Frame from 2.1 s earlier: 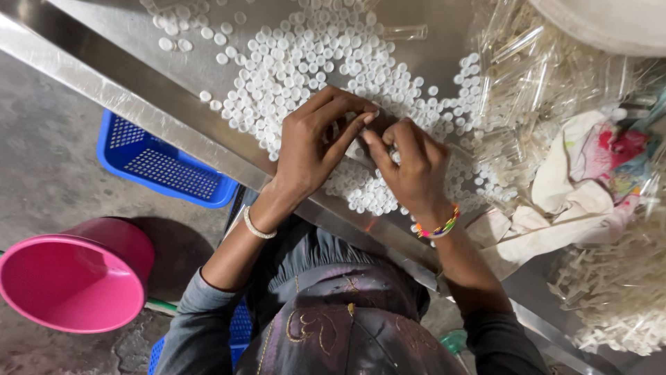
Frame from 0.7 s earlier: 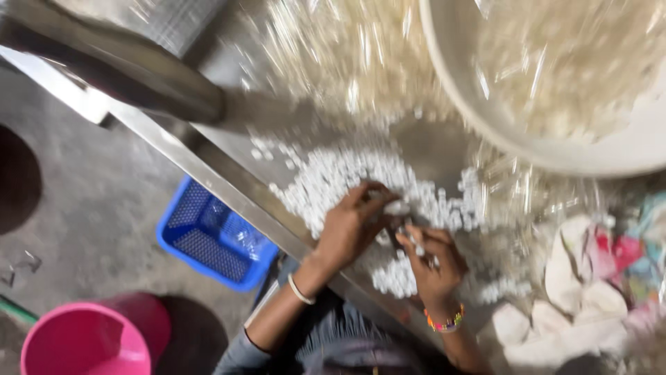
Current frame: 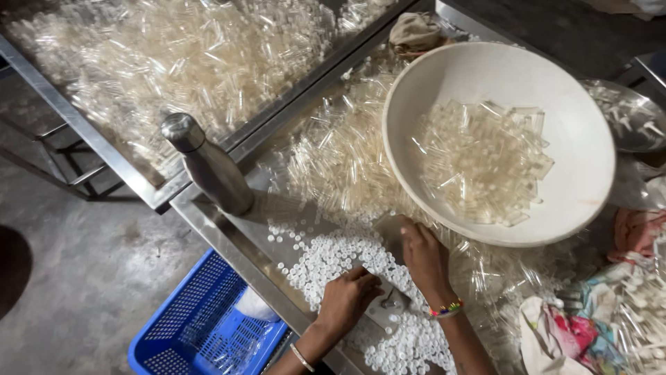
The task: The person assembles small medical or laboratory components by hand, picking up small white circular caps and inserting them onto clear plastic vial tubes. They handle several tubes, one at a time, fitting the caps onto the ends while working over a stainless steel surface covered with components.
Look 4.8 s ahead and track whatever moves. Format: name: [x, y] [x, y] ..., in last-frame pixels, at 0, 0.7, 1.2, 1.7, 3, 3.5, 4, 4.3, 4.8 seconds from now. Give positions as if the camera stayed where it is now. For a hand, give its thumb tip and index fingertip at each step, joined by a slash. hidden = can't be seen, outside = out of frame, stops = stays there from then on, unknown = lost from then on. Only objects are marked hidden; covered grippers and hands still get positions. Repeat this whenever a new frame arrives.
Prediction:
bunch of clear tubes with white caps: hidden hidden [419, 316] [429, 336] hidden hidden hidden hidden hidden
left hand: [380, 292]/[376, 285] [387, 300]/[389, 296] [398, 301]/[400, 296] [378, 314]/[380, 307] [378, 288]/[378, 277] [370, 288]/[367, 276] [376, 311]/[376, 295] [369, 313]/[369, 294] [343, 302]/[337, 249]
right hand: [405, 229]/[403, 214] [393, 236]/[386, 220] [413, 315]/[417, 299] [414, 319]/[418, 315] [381, 347]/[387, 336] [406, 336]/[410, 324] [422, 321]/[427, 324] [409, 320]/[411, 306] [413, 312]/[416, 314]

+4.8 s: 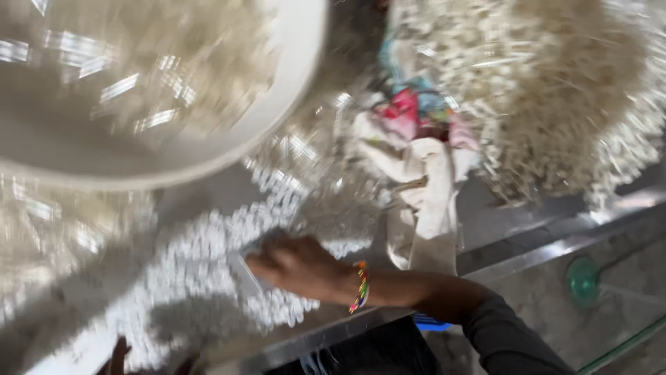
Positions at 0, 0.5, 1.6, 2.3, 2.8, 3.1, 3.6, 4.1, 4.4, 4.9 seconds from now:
bunch of clear tubes with white caps: hidden [317, 226] [299, 203] [295, 253] [295, 256] [280, 202] [300, 217] [309, 247] [307, 233] [303, 212]
left hand: [210, 332]/[137, 315] [210, 324]/[107, 307] [273, 245]/[284, 231] [273, 251]/[278, 240] [240, 214]/[235, 209] [248, 220]/[244, 211] [270, 247]/[281, 237] [276, 253]/[280, 226] [258, 240]/[264, 210] [226, 209]/[227, 206]
right hand: [261, 263]/[266, 260] [314, 232]/[314, 216] [290, 212]/[291, 191] [288, 263]/[275, 243] [269, 256]/[279, 246] [292, 187]/[272, 176] [286, 225]/[281, 210] [291, 253]/[293, 238] [258, 247]/[255, 231] [281, 209]/[289, 208]

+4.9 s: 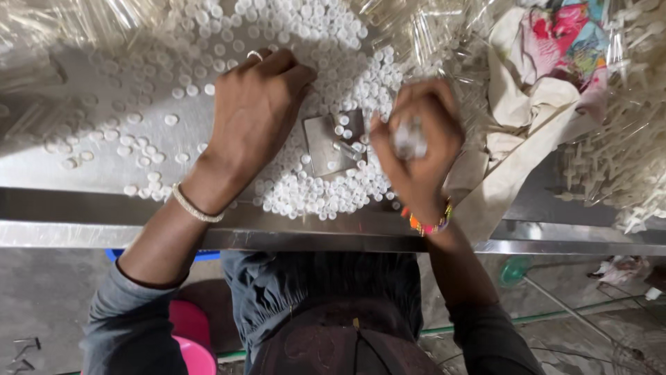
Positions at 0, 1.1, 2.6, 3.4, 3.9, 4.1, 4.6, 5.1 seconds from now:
bunch of clear tubes with white caps: [409, 138] [403, 177] [325, 173] [301, 182] [308, 178] [315, 181] [318, 194] [331, 184]
left hand: [305, 84]/[306, 80] [332, 171]/[344, 164] [299, 93]/[302, 76] [269, 82]/[274, 63] [277, 83]/[284, 65] [282, 90]/[289, 73] [281, 94]/[287, 80] [282, 97]/[288, 83]
right hand: [381, 120]/[397, 124] [373, 181]/[384, 169] [312, 149]/[325, 155] [297, 176]/[297, 158] [301, 176]/[306, 158] [300, 173]/[308, 154] [303, 185]/[308, 175] [310, 174]/[311, 160]

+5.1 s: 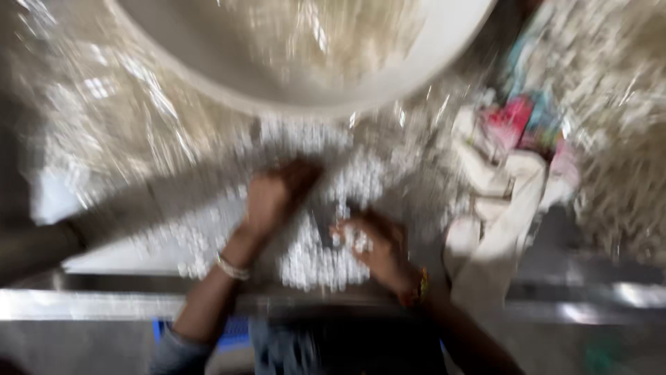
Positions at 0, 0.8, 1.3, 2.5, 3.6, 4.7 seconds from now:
bunch of clear tubes with white caps: [356, 240] [376, 233] hidden [361, 227] hidden [373, 200]
left hand: [315, 178]/[319, 169] [328, 193]/[329, 188] [329, 200]/[340, 194] [314, 184]/[315, 178] [338, 224]/[344, 211] [330, 220]/[332, 206]
right hand: [339, 234]/[338, 220] [351, 229]/[359, 216] [347, 138]/[351, 112] [340, 226]/[346, 216] [348, 154]/[330, 133] [356, 205]/[353, 178]

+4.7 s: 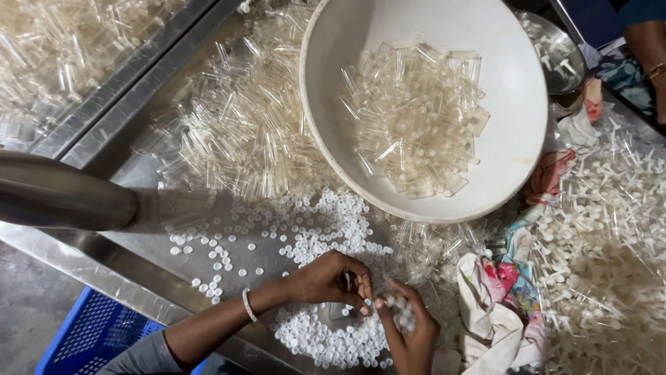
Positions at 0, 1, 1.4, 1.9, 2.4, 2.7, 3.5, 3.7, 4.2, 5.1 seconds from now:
bunch of clear tubes with white caps: [399, 309] [380, 328] [390, 313] [401, 296] [384, 322] [383, 314] hidden hidden hidden [398, 315]
left hand: [361, 308]/[367, 297] [354, 255]/[355, 254] [363, 275]/[378, 269] [369, 309]/[375, 300] [360, 293]/[361, 286] [347, 248]/[370, 230] [353, 249]/[356, 242] [348, 251]/[352, 245] [342, 269]/[349, 262] [351, 279]/[357, 273]
right hand: [382, 307]/[390, 283] [372, 309]/[378, 302] [387, 226]/[375, 210] [386, 285]/[387, 275] [367, 304]/[372, 298] [366, 292]/[374, 288] [390, 202]/[397, 198] [388, 201]/[398, 196] [374, 214]/[391, 208] [383, 299]/[398, 289]

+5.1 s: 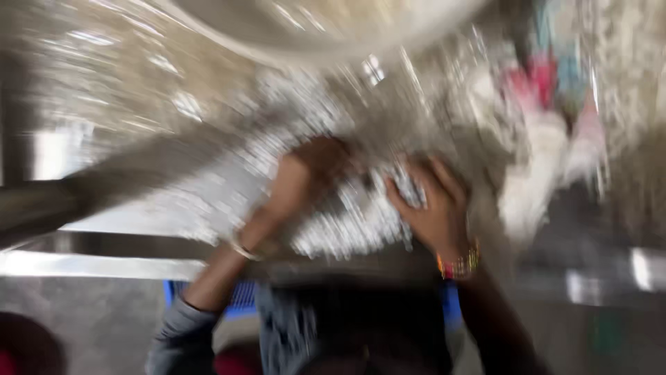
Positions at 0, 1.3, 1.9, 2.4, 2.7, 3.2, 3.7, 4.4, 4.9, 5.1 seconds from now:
white cloth rag: [531, 172] [531, 172] [531, 172] [531, 172] [523, 209] [557, 181] [553, 178] [535, 191] [531, 193] [515, 190]
clear tube with stained end: hidden [523, 139] [506, 124] [509, 150] [483, 179] [472, 183] [474, 175] [486, 200] [470, 178] [463, 165]
left hand: [346, 163]/[350, 154] [503, 148]/[503, 133] [493, 133]/[489, 119] [491, 159]/[492, 139] [464, 186]/[466, 167] [454, 193]/[454, 175] [452, 177]/[457, 163] [471, 203]/[478, 189] [451, 185]/[457, 169] [445, 175]/[447, 157]
right hand: [390, 176]/[405, 160] [565, 141]/[586, 131] [615, 173]/[619, 159] [465, 217]/[474, 200] [466, 201]/[465, 188] [501, 197]/[509, 186] [496, 190]/[510, 185] [501, 200]/[502, 186] [582, 193]/[552, 186] [577, 181]/[552, 194]

